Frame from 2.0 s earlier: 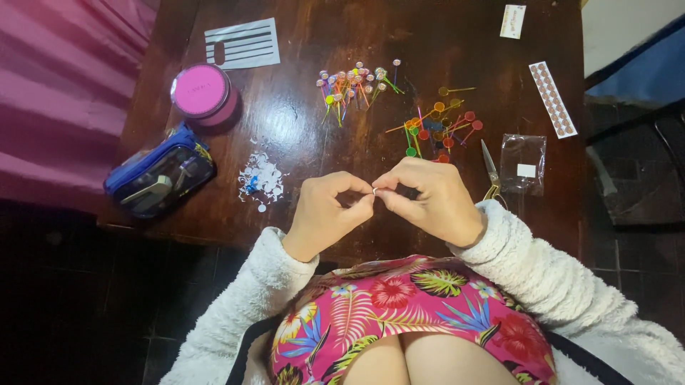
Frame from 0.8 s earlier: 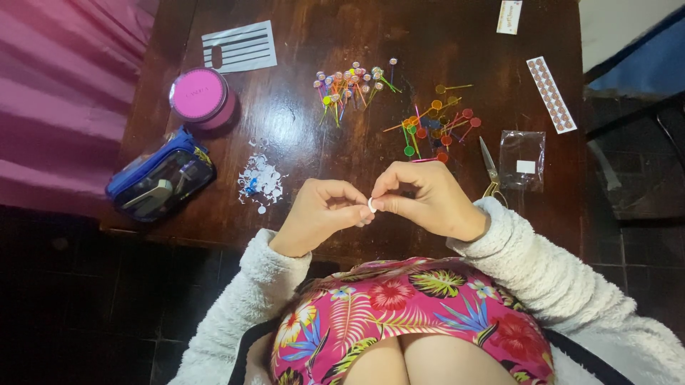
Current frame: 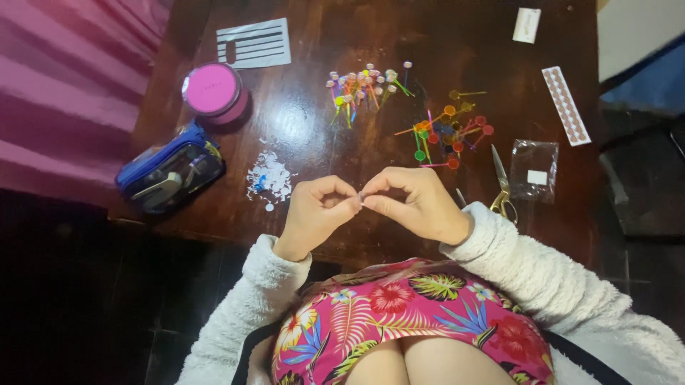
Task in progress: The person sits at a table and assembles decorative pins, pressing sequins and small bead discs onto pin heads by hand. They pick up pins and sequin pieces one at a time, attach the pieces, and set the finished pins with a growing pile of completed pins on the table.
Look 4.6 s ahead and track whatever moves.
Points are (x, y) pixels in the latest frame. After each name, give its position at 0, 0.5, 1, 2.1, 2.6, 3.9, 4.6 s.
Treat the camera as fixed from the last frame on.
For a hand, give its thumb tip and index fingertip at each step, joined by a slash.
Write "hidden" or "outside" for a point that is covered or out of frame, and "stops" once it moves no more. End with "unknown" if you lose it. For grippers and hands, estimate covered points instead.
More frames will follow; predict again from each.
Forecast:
green plastic pick with round head: (418, 151) (418, 151) (418, 151) (418, 151) (430, 140) (370, 184) (376, 183)
small round picture sticker: (360, 199) (289, 211) (280, 197) (531, 148) (549, 158) (367, 168) (371, 166)
white sticker backing paper: (361, 199) (299, 177) hidden hidden hidden hidden hidden
left hand: (360, 206)/(359, 205) (289, 215)/(292, 214) (318, 236)/(317, 240) (402, 143)/(404, 140) (409, 148)/(408, 146) (372, 187)/(373, 184) (376, 186)/(377, 183)
right hand: (369, 205)/(368, 198) (306, 179)/(307, 172) (300, 193)/(296, 186) (521, 175)/(521, 171) (529, 187)/(533, 176) (378, 169)/(378, 168) (379, 169)/(386, 166)

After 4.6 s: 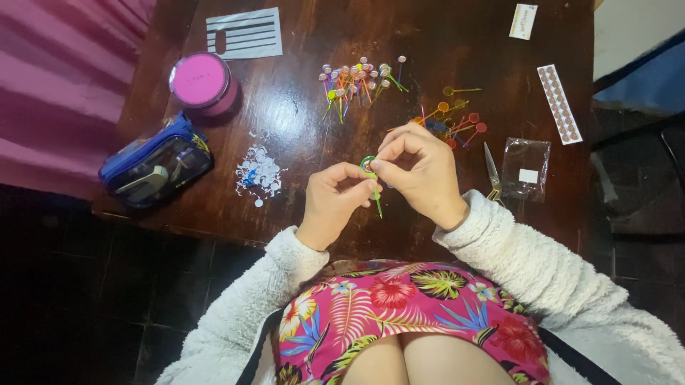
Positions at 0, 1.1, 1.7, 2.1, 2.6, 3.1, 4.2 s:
green plastic pick with round head: (374, 182) (373, 184) (360, 186) (356, 176) (362, 127) (363, 117) (363, 117)
small round picture sticker: (369, 165) (370, 168) (357, 172) (355, 162) (365, 119) (363, 109) (363, 109)
left hand: (372, 183)/(374, 180) (369, 185)/(371, 183) (361, 189)/(363, 186) (357, 184)/(359, 182) (360, 132)/(358, 131) (394, 190)/(391, 183) (384, 187)/(381, 188)
right hand: (376, 166)/(383, 163) (382, 158)/(383, 146) (366, 172)/(365, 165) (374, 186)/(379, 169) (456, 240)/(459, 234) (449, 229)/(453, 221) (434, 221)/(438, 212)

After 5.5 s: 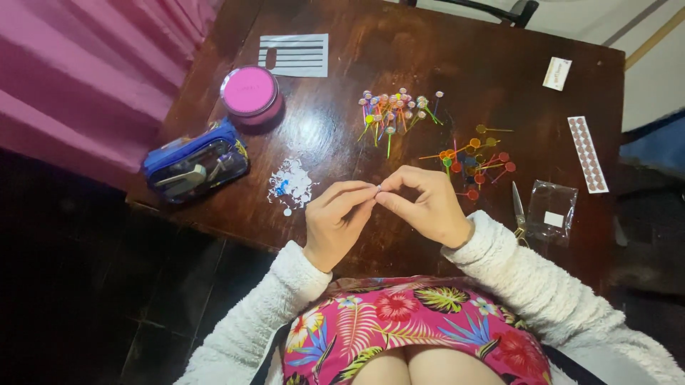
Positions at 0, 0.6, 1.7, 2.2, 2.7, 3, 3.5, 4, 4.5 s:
small round picture sticker: (378, 189) (386, 190) (392, 190) (386, 198) (381, 208) (382, 216) (383, 219) (380, 189) (382, 191)
white sticker backing paper: hidden hidden hidden (386, 199) (381, 209) (382, 217) (384, 220) hidden hidden
left hand: (371, 199)/(372, 188) (379, 199)/(380, 187) (384, 197)/(387, 188) (377, 202)/(381, 194) (372, 209)/(376, 208) (374, 216)/(378, 219) (376, 219)/(381, 222) (378, 202)/(377, 187) (377, 199)/(376, 188)
right hand: (381, 199)/(384, 193) (390, 196)/(391, 194) (396, 195)/(398, 196) (393, 196)/(395, 191) (387, 207)/(386, 199) (387, 216)/(386, 209) (388, 218)/(387, 212) (384, 196)/(386, 193) (389, 200)/(390, 193)

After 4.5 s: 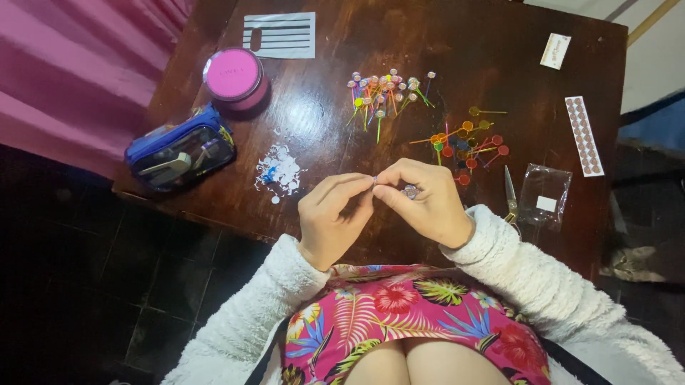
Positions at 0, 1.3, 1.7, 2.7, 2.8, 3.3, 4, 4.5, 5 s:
small round picture sticker: (374, 182) (379, 183) (378, 184) (377, 195) (377, 196) (378, 197) (379, 194) (381, 194) (391, 190)
white sticker backing paper: hidden hidden hidden (377, 196) (377, 197) (378, 198) (380, 195) (382, 195) (391, 191)
left hand: (369, 190)/(367, 179) (372, 192)/(370, 182) (374, 190)/(375, 181) (368, 200)/(369, 192) (370, 201)/(370, 192) (371, 201)/(372, 194) (373, 199)/(374, 193) (374, 196)/(375, 192) (384, 192)/(385, 187)
right hand: (381, 191)/(382, 183) (380, 189)/(387, 186) (385, 189)/(390, 181) (384, 197)/(385, 188) (383, 197)/(385, 188) (385, 196)/(385, 188) (386, 195)/(388, 186) (387, 193)/(390, 186) (397, 191)/(402, 183)

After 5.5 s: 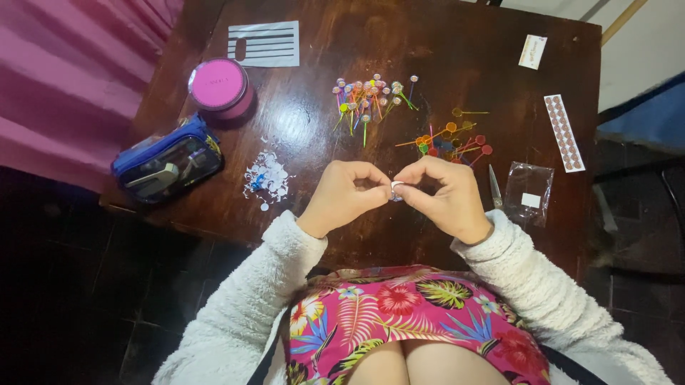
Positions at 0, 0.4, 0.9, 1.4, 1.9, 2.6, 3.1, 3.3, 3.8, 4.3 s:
green plastic pick with round head: (424, 150) (424, 150) (424, 150) (424, 150) (424, 150) (424, 150) (424, 150) (424, 150) (425, 151) (399, 161)
small round picture sticker: (394, 186) (393, 190) (393, 196) (370, 185) (262, 193) (381, 166) (502, 159) (494, 161) (484, 150) (408, 147)
white sticker backing paper: (396, 185) (394, 189) (394, 195) (371, 185) (294, 154) hidden hidden hidden hidden hidden
left hand: (387, 191)/(387, 188) (388, 196)/(386, 192) (386, 202)/(388, 199) (368, 189)/(367, 186) (259, 195)/(258, 191) (375, 174)/(377, 161) (407, 152)/(406, 148) (419, 151)/(408, 148) (419, 145)/(415, 146) (394, 165)/(397, 153)
right hand: (400, 190)/(402, 181) (399, 193)/(402, 184) (399, 198)/(397, 191) (377, 191)/(378, 182) (298, 157)/(297, 150) (387, 169)/(384, 169) (511, 164)/(507, 164) (501, 169)/(500, 168) (490, 158)/(494, 156) (418, 149)/(415, 150)

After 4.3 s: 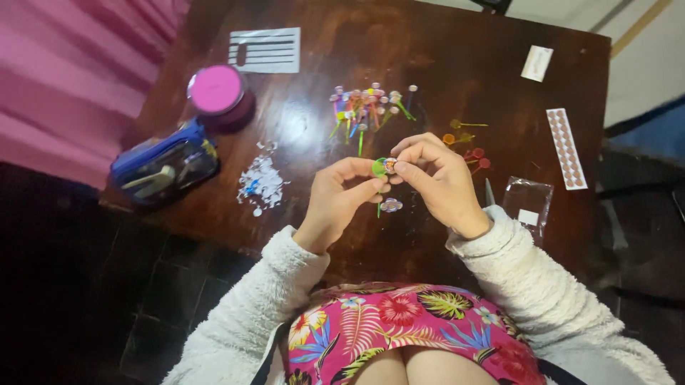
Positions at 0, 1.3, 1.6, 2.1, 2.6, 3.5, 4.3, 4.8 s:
green plastic pick with round head: (379, 181) (370, 196) (370, 196) (372, 196) (372, 196) (398, 184) (379, 190) (391, 112)
small round picture sticker: (391, 165) (368, 183) (369, 182) (370, 182) (370, 181) (401, 169) (383, 180) (397, 101)
left hand: (378, 182)/(381, 170) (369, 195)/(372, 181) (368, 194)/(372, 180) (369, 194)/(372, 182) (366, 195)/(372, 181) (396, 186)/(401, 181) (372, 211)/(372, 203) (354, 247)/(351, 241)
right hand: (400, 167)/(398, 169) (379, 181)/(383, 179) (378, 181)/(383, 178) (378, 182)/(387, 180) (395, 166)/(391, 166) (407, 161)/(420, 167) (384, 184)/(390, 182) (393, 122)/(400, 107)

